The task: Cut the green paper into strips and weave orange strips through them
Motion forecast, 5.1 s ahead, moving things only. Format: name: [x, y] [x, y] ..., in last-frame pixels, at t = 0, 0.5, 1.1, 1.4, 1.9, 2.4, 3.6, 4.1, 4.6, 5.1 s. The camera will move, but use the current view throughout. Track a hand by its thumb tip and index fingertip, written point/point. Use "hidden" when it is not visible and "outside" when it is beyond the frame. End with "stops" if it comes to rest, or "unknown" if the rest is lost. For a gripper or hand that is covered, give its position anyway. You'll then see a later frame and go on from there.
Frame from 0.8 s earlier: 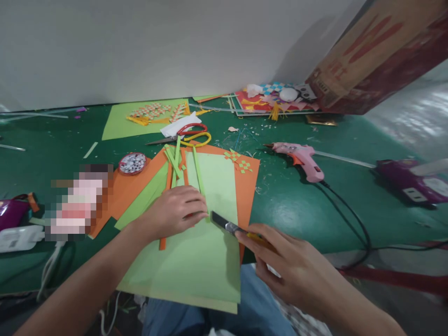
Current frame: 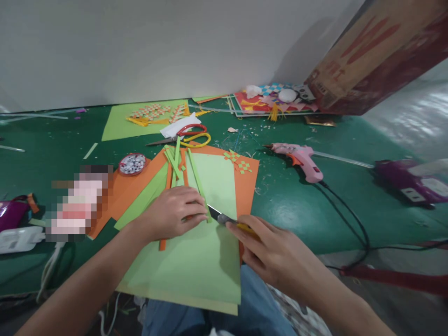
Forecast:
yellow utility knife: [242, 228] [242, 223] [239, 215] [238, 212] [236, 208] [235, 208] [233, 205] [232, 205] [231, 203] [235, 199]
left hand: [207, 216]/[205, 215] [208, 219]/[203, 218] [208, 220]/[203, 219] [208, 219]/[203, 218] [209, 221]/[203, 218] [210, 206]/[204, 183] [209, 206]/[203, 185] [210, 206]/[200, 188] [210, 206]/[201, 193] [209, 205]/[201, 188]
right hand: [244, 239]/[226, 225] [242, 232]/[225, 219] [243, 227]/[223, 213] [241, 222]/[223, 210] [236, 217]/[219, 203] [235, 217]/[219, 204] [233, 213]/[215, 200] [235, 215]/[217, 202] [231, 212]/[214, 196] [237, 209]/[220, 197]

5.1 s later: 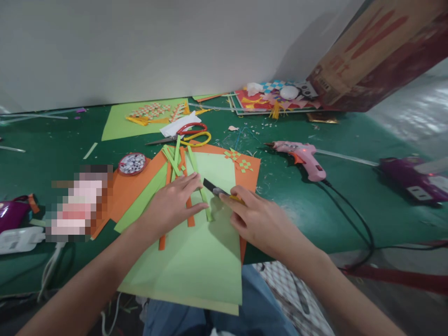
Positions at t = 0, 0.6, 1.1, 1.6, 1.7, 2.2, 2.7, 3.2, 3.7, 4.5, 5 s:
yellow utility knife: [235, 199] [239, 204] [248, 219] [243, 214] [240, 211] [234, 202] [234, 202] [232, 196] [228, 187] [232, 201] [230, 196]
green paper strip: [199, 182] [200, 183] [202, 183] [201, 183] [201, 183] [201, 184] [202, 184] [202, 185] [202, 186] [200, 195] [200, 195]
left hand: [209, 205]/[201, 188] [211, 215]/[204, 191] [203, 196]/[204, 187] [200, 193]/[203, 187] [200, 194]/[203, 188] [200, 195]/[203, 191] [200, 195]/[203, 194] [200, 195]/[203, 193] [199, 195]/[202, 192] [205, 196]/[205, 177] [205, 197]/[204, 177]
right hand: [238, 209]/[221, 197] [244, 215]/[226, 202] [259, 228]/[233, 219] [248, 223]/[227, 214] [244, 219]/[224, 209] [235, 212]/[218, 199] [237, 213]/[217, 200] [233, 205]/[217, 193] [228, 197]/[214, 185] [233, 210]/[215, 199] [232, 207]/[216, 193]

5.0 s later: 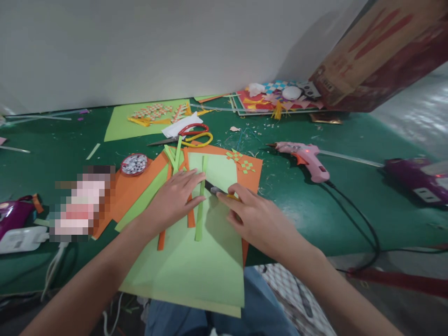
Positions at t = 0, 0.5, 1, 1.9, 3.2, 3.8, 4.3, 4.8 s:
yellow utility knife: [232, 197] [232, 195] [232, 193] [232, 186] [232, 194] [230, 192] [228, 188] [228, 184]
green paper strip: [202, 196] [202, 196] [202, 196] [202, 196] [206, 212] stops
left hand: [207, 198]/[206, 178] [208, 197]/[206, 180] [206, 198]/[206, 184] [207, 198]/[207, 184] [207, 197]/[200, 183] stops
right hand: [234, 208]/[218, 194] [235, 205]/[219, 192] [232, 203]/[217, 191] [231, 194]/[217, 182] [233, 203]/[216, 192] [232, 202]/[216, 191] [228, 198]/[214, 187] [226, 192]/[214, 181]

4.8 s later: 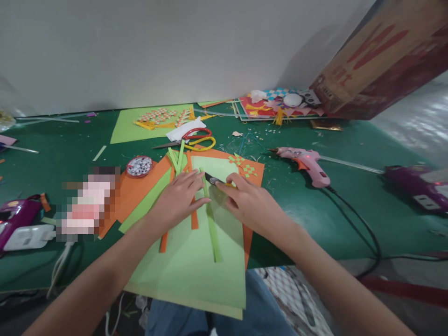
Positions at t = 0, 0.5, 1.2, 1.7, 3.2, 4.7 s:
yellow utility knife: [231, 187] [229, 183] [239, 182] stops
green paper strip: [209, 213] [210, 213] [209, 211] [204, 188] stops
orange paper strip: hidden hidden hidden hidden [171, 190] [189, 189]
green paper strip: [179, 165] [179, 165] [179, 165] [179, 165] [170, 143] [174, 155]
left hand: [210, 199]/[203, 188] [209, 199]/[203, 188] [180, 171]/[187, 167] [166, 164]/[172, 160] [167, 162]/[159, 158] [59, 173]/[54, 153]
right hand: [229, 194]/[217, 184] [228, 190]/[216, 180] [213, 256]/[209, 216] [202, 231]/[196, 200] [207, 170]/[206, 173] [183, 207]/[183, 188]

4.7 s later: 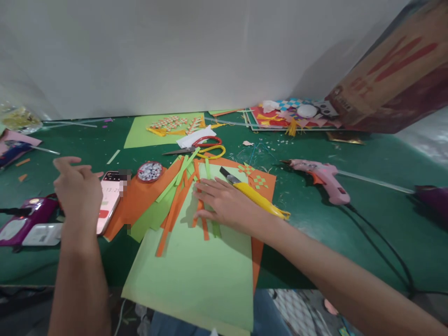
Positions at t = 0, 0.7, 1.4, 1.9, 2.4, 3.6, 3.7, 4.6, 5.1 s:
orange paper strip: [199, 197] [201, 198] [201, 198] [200, 191] [216, 172] [224, 165] [223, 167] [240, 151] [218, 164]
left hand: [80, 175]/[76, 156] [94, 174]/[94, 159] [91, 170]/[91, 152] [191, 180]/[197, 182] [207, 173]/[208, 182] [215, 184]/[209, 194] [215, 184]/[210, 194] [215, 189]/[212, 198] [209, 184]/[207, 183]
right hand: [193, 215]/[193, 195] [193, 215]/[194, 194] [195, 214]/[194, 195] [195, 205]/[197, 200] [220, 157]/[212, 171] [220, 160]/[229, 174] [223, 158]/[231, 171] [242, 143]/[238, 144] [220, 166]/[216, 162]

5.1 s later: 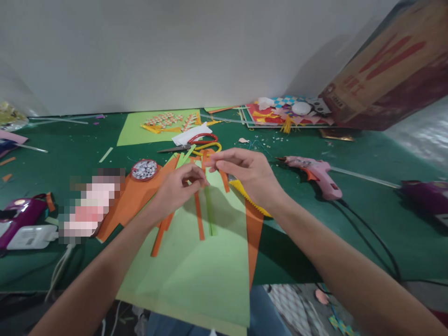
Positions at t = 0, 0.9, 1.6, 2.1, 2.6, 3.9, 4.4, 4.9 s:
orange paper strip: [214, 161] [211, 171] [209, 173] [210, 173] [213, 164] stops
left hand: [205, 182]/[202, 181] [215, 185]/[212, 191] [212, 181]/[206, 189] [213, 185]/[205, 190] [212, 184]/[207, 189] [213, 183]/[200, 181] stops
right hand: [216, 163]/[212, 159] [213, 165]/[211, 157] [207, 170]/[214, 182] [208, 176]/[212, 184] [212, 173]/[215, 180] [205, 173]/[213, 185] stops

